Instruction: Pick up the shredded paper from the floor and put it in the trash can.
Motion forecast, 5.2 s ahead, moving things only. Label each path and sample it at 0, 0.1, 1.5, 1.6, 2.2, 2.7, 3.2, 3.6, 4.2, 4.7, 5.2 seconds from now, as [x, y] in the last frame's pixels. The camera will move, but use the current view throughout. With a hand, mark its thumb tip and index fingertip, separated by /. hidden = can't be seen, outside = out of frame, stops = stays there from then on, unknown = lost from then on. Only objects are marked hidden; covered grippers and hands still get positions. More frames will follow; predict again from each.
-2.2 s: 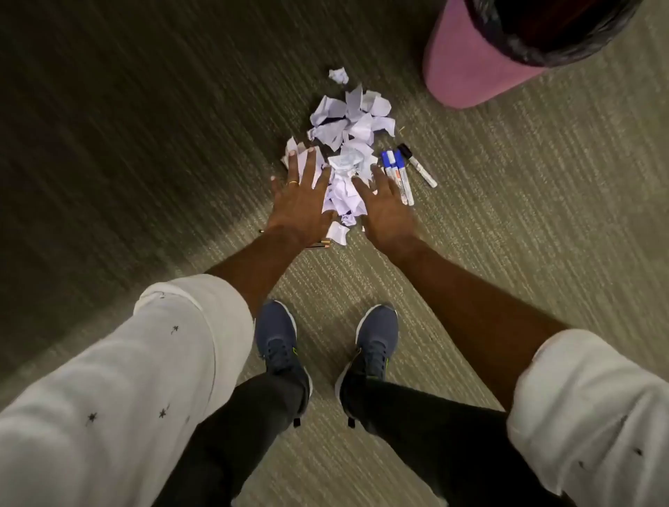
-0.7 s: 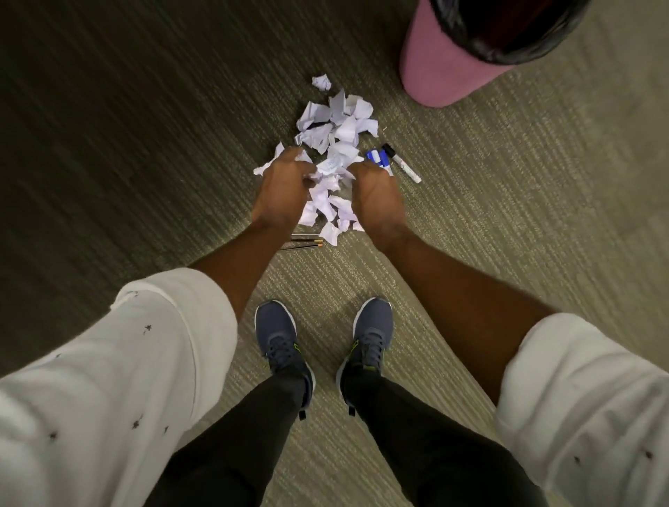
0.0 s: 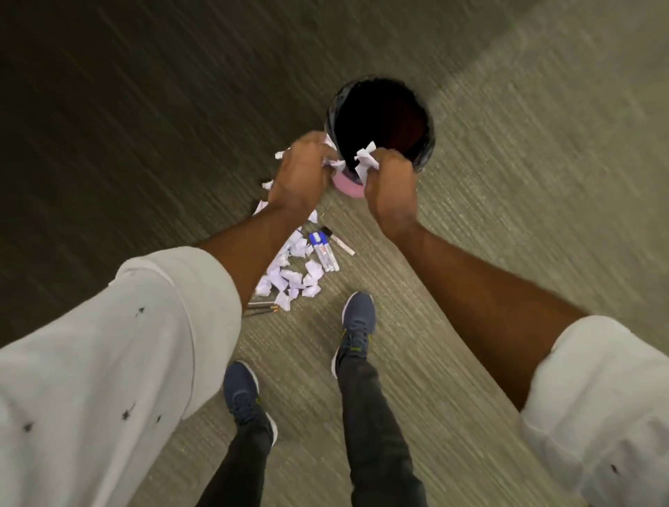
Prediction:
handful of paper scraps: [326, 157] [353, 142] hidden hidden hidden hidden hidden hidden hidden hidden hidden
handful of paper scraps: [367, 161] [386, 149] hidden hidden hidden hidden hidden hidden hidden hidden hidden
handful of paper scraps: hidden hidden hidden hidden [266, 283] [264, 282] [271, 274] [268, 258] [343, 171] [385, 126] hidden
handful of paper scraps: hidden hidden hidden hidden [285, 282] [290, 278] [291, 273] [292, 251] [370, 160] [393, 140] hidden
left hand: [327, 169]/[334, 165] [348, 154]/[356, 148] [308, 218]/[307, 196] [293, 234]/[291, 212] [264, 294]/[263, 281] [288, 299]/[279, 268] [268, 278]/[270, 269] [267, 270]/[270, 258] [342, 178]/[340, 164] [387, 135]/[385, 118] [354, 159]/[353, 142]
right hand: [375, 168]/[370, 166] [395, 151]/[390, 152] [350, 221]/[343, 204] [334, 235]/[325, 219] [300, 300]/[289, 277] [295, 291]/[285, 278] [299, 286]/[288, 272] [307, 267]/[296, 257] [366, 176]/[369, 162] [405, 137]/[399, 121] [391, 167]/[384, 153]

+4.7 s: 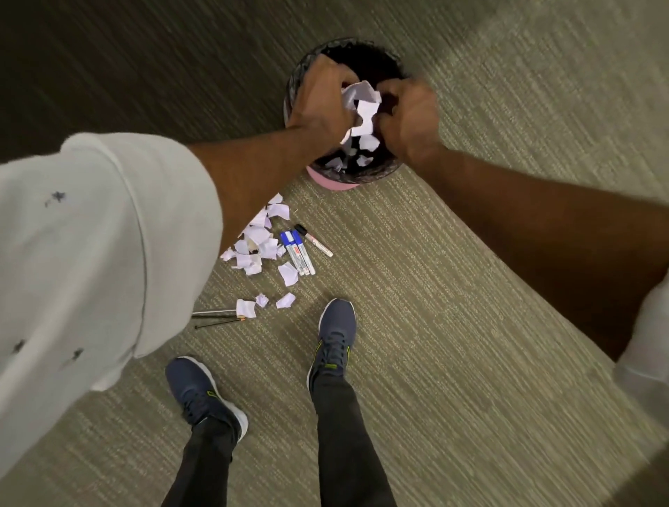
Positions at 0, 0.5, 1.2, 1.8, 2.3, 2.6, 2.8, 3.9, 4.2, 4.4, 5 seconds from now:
handful of paper scraps: [201, 252] [201, 252] [201, 252] [202, 250] [221, 251] [213, 257] [201, 252] [313, 128] [345, 99] [363, 95] hidden
handful of paper scraps: hidden hidden [231, 263] [234, 258] [244, 254] [244, 252] [231, 244] [360, 117] [370, 112] [369, 126] hidden
left hand: [358, 109]/[356, 87] [315, 143]/[315, 119] [198, 272]/[195, 254] [206, 262]/[203, 250] [227, 263]/[228, 253] [217, 266]/[213, 257] [205, 262]/[200, 252] [327, 130]/[316, 121] [358, 96]/[347, 87] [374, 89]/[354, 78] [306, 168]/[293, 150]
right hand: [382, 112]/[376, 91] [365, 153]/[357, 135] [263, 273]/[254, 253] [262, 273]/[229, 258] [255, 272]/[236, 259] [249, 267]/[242, 263] [247, 261]/[235, 256] [361, 138]/[354, 140] [386, 117]/[376, 99] [396, 117]/[383, 97] [358, 186]/[346, 155]

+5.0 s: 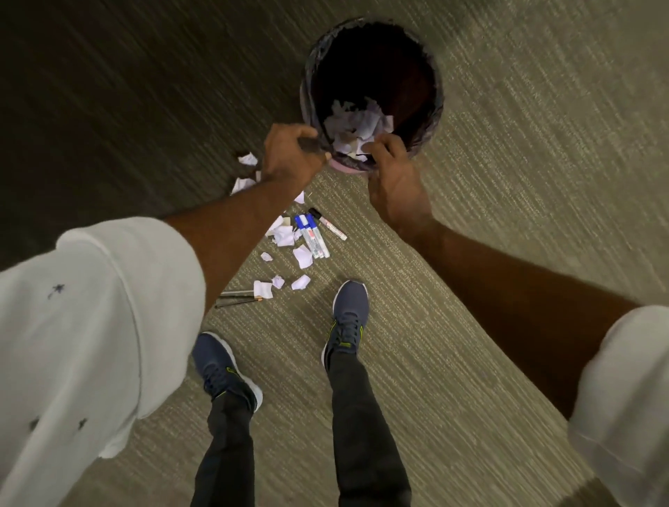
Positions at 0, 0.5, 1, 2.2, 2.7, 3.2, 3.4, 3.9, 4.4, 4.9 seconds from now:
handful of paper scraps: [263, 290] [263, 290] [270, 289] [276, 262] [264, 252] [312, 152] [352, 107] hidden hidden hidden
handful of paper scraps: [303, 256] [303, 256] [303, 256] [300, 264] [302, 249] [364, 140] [389, 110] hidden hidden hidden
left hand: [329, 157]/[315, 138] [265, 262]/[257, 245] [266, 307]/[265, 286] [266, 266]/[272, 262] [256, 256]/[263, 250] [309, 161]/[316, 152] [349, 115]/[357, 100] [364, 100]/[372, 72] [252, 204]/[255, 189] [243, 265]/[250, 252]
right hand: [381, 175]/[369, 143] [312, 281]/[300, 253] [302, 298]/[291, 277] [304, 266]/[301, 258] [303, 253]/[308, 249] [357, 141]/[368, 153] [390, 118]/[394, 126] [418, 115]/[415, 92] [339, 193]/[332, 169] [297, 255]/[283, 232]

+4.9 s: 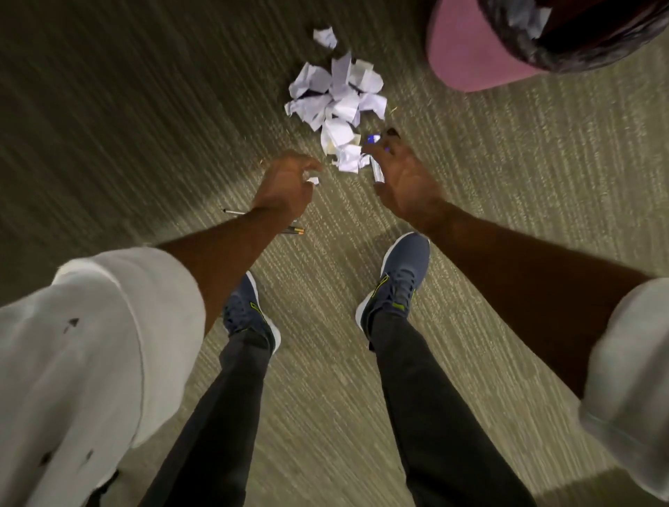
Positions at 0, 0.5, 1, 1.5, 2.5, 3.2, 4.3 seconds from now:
handful of paper scraps: [308, 102] [308, 102] [303, 106] [302, 116] outside outside hidden
handful of paper scraps: [343, 146] [343, 146] [328, 137] [324, 140] outside outside hidden
left hand: [306, 183]/[317, 166] [325, 196]/[325, 171] [308, 128]/[310, 121] [301, 136]/[303, 124] outside outside [342, 87]/[341, 56]
right hand: [382, 184]/[369, 148] [361, 172]/[340, 151] [352, 156]/[323, 128] [350, 158]/[329, 134] outside outside [414, 110]/[410, 93]

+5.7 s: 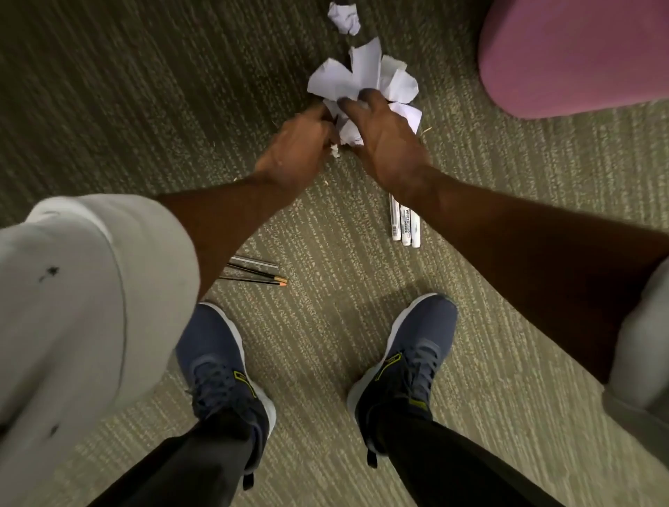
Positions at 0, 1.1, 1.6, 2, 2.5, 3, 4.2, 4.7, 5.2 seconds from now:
handful of paper scraps: [332, 136] outside hidden hidden hidden hidden hidden hidden hidden
handful of paper scraps: [352, 128] outside hidden hidden hidden hidden hidden hidden hidden
handful of paper scraps: hidden hidden hidden hidden [360, 95] [360, 95] [321, 122] [338, 82] outside
handful of paper scraps: hidden [403, 116] [403, 116] [403, 116] [403, 116] [403, 116] [361, 137] [480, 51] outside
left hand: [325, 138]/[332, 135] outside unknown
right hand: [360, 135]/[344, 93] outside outside outside outside [447, 166]/[434, 108] [382, 129]/[376, 113] [518, 61]/[488, 16] outside

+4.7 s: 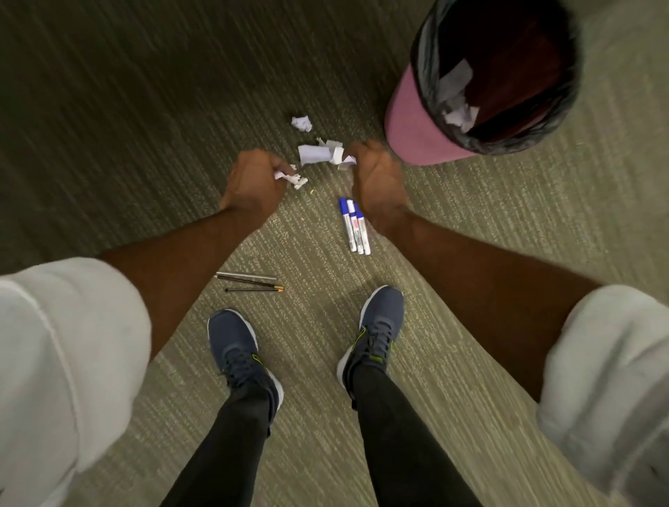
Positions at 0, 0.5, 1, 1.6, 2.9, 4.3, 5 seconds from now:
handful of paper scraps: [292, 178] [425, 103] [518, 55] hidden hidden hidden hidden
handful of paper scraps: [348, 161] [469, 100] [542, 72] hidden hidden hidden hidden
handful of paper scraps: [314, 154] [314, 154] [314, 154] [314, 154] [306, 167] [428, 78] [514, 100]
handful of paper scraps: [334, 152] [334, 152] [334, 152] [334, 152] [325, 165] [474, 79] [555, 60]
left hand: [279, 178]/[290, 172] [426, 110]/[424, 99] [534, 66]/[535, 39] [446, 119]/[448, 102] [297, 182]/[298, 169] [435, 75]/[439, 69] [531, 53]/[534, 4]
right hand: [363, 164]/[350, 147] [489, 108]/[479, 81] [557, 81]/[557, 40] [478, 105]/[485, 70] [327, 167]/[321, 152] [475, 84]/[471, 74] [567, 55]/[569, 34]

